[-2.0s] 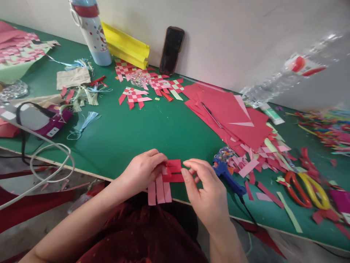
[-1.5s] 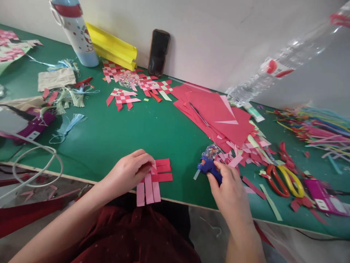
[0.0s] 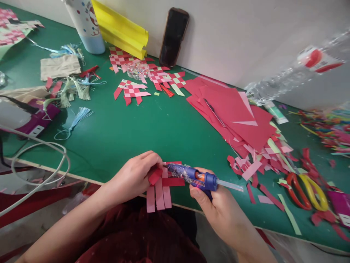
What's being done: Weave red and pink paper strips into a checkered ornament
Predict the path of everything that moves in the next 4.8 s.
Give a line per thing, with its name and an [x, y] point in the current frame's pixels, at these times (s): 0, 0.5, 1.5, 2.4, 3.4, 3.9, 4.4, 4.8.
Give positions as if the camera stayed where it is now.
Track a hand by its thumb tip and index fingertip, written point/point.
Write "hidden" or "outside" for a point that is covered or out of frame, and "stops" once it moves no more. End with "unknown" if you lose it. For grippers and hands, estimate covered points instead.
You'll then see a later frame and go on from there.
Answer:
blue hot glue gun: [193, 178] [194, 178] [192, 180] hidden [235, 183] stops
left hand: [151, 170]/[160, 172] [153, 169]/[160, 172] [155, 167]/[161, 160] [157, 169]/[165, 169] [147, 178]/[155, 177] [148, 179]/[155, 176] [152, 172]/[154, 154] [164, 178]/[169, 149]

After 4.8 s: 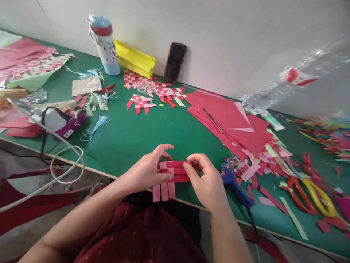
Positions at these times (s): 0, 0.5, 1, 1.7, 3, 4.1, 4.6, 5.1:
left hand: [168, 173]/[173, 149] [172, 171]/[170, 146] [172, 171]/[168, 147] [166, 164]/[162, 145] [164, 195]/[169, 189] [166, 177]/[169, 179] [169, 180]/[173, 180] [169, 180]/[172, 182]
right hand: [185, 162]/[187, 162] [186, 166]/[190, 151] [185, 165]/[192, 151] [189, 163]/[197, 149] [180, 170]/[177, 157] [179, 166]/[178, 169] [186, 188]/[182, 183] [230, 185]/[235, 177]

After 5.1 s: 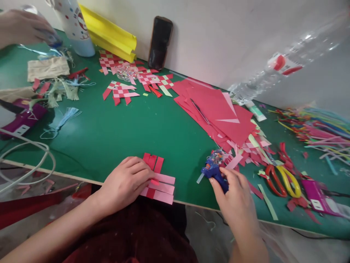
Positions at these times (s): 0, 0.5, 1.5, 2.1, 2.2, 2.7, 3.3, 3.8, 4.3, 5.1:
blue hot glue gun: [214, 170] [247, 177] [186, 187] [185, 186] [185, 186] [183, 186] [183, 189] [200, 179] [231, 167] [224, 173]
left hand: [150, 177]/[154, 180] [149, 178]/[152, 180] [149, 177]/[150, 180] [148, 178]/[151, 180] [148, 177]/[151, 180] [147, 177]/[152, 179] [148, 177]/[150, 179] [147, 175]/[146, 182] [148, 178]/[152, 180] [151, 190]/[154, 184]
right hand: [213, 177]/[218, 168] [234, 179]/[248, 169] [188, 193]/[184, 181] [186, 192]/[183, 180] [186, 193]/[183, 181] [184, 192]/[183, 180] [184, 195]/[182, 180] [202, 186]/[197, 176] [223, 173]/[234, 155] [161, 191]/[166, 174]

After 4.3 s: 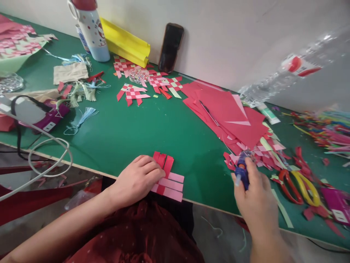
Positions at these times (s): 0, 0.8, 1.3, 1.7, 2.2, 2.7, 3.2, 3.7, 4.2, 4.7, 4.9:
blue hot glue gun: [242, 169] [235, 175] stops
left hand: [159, 175]/[163, 177] [162, 187]/[165, 181] [163, 196]/[164, 179] [164, 218]/[172, 179] [163, 218]/[173, 176] [148, 187]/[155, 183] [149, 189]/[157, 184] [153, 189]/[160, 183] [153, 188]/[161, 183] [153, 187]/[161, 182] [147, 190]/[155, 181]
right hand: [234, 175]/[246, 158] [172, 189]/[176, 173] [173, 187]/[175, 174] [173, 186]/[175, 174] [173, 187]/[175, 174] [175, 187]/[174, 173] [170, 180]/[162, 171] [172, 194]/[165, 180] [170, 186]/[164, 173] [171, 176]/[170, 159] [168, 193]/[171, 167]

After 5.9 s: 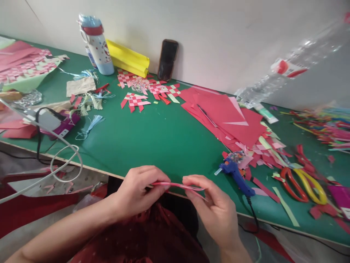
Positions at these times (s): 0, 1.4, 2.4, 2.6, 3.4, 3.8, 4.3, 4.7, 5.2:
red and pink woven paper piece: [175, 186] [160, 179] [162, 176] [161, 174] [163, 171] [163, 163] [159, 157] [159, 156] [160, 161]
left hand: [167, 183]/[170, 186] [162, 165]/[158, 172] [163, 172]/[163, 165] [162, 170]/[161, 162] [159, 166]/[159, 154] [157, 160]/[155, 149] [156, 159]/[151, 141] [159, 167]/[152, 140] [159, 171]/[152, 140]
right hand: [188, 189]/[186, 182] [177, 160]/[179, 151] [178, 162]/[180, 161] [176, 166]/[179, 150] [174, 160]/[180, 148] [167, 169]/[175, 152] [173, 168]/[180, 150] [164, 170]/[179, 150] [178, 163]/[181, 153]

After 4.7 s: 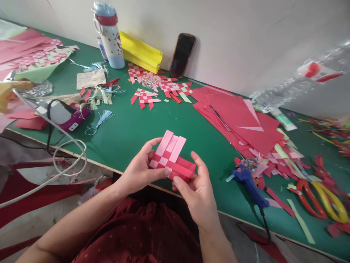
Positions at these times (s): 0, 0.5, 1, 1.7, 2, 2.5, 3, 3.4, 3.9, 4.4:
red and pink woven paper piece: [171, 159] [171, 164] [171, 165] [168, 172] [172, 172] stops
blue hot glue gun: [247, 181] [247, 181] [247, 181] [247, 181] [247, 181] [247, 181] [248, 179] [262, 178] [221, 186] [207, 180]
left hand: [173, 171]/[164, 141] [171, 175]/[163, 141] [169, 169]/[164, 144] [154, 166]/[152, 143] [169, 169]/[175, 169] [172, 166]/[176, 170] [174, 168]/[175, 171] [174, 168]/[175, 172] [171, 168]/[174, 172] [170, 168]/[175, 171]
right hand: [177, 174]/[191, 153] [192, 168]/[193, 157] [187, 178]/[194, 164] [188, 174]/[188, 178] [187, 172]/[186, 174] [197, 177]/[196, 173] [249, 188]/[254, 174] [259, 187]/[270, 170] [226, 195]/[221, 180] [210, 186]/[206, 174]

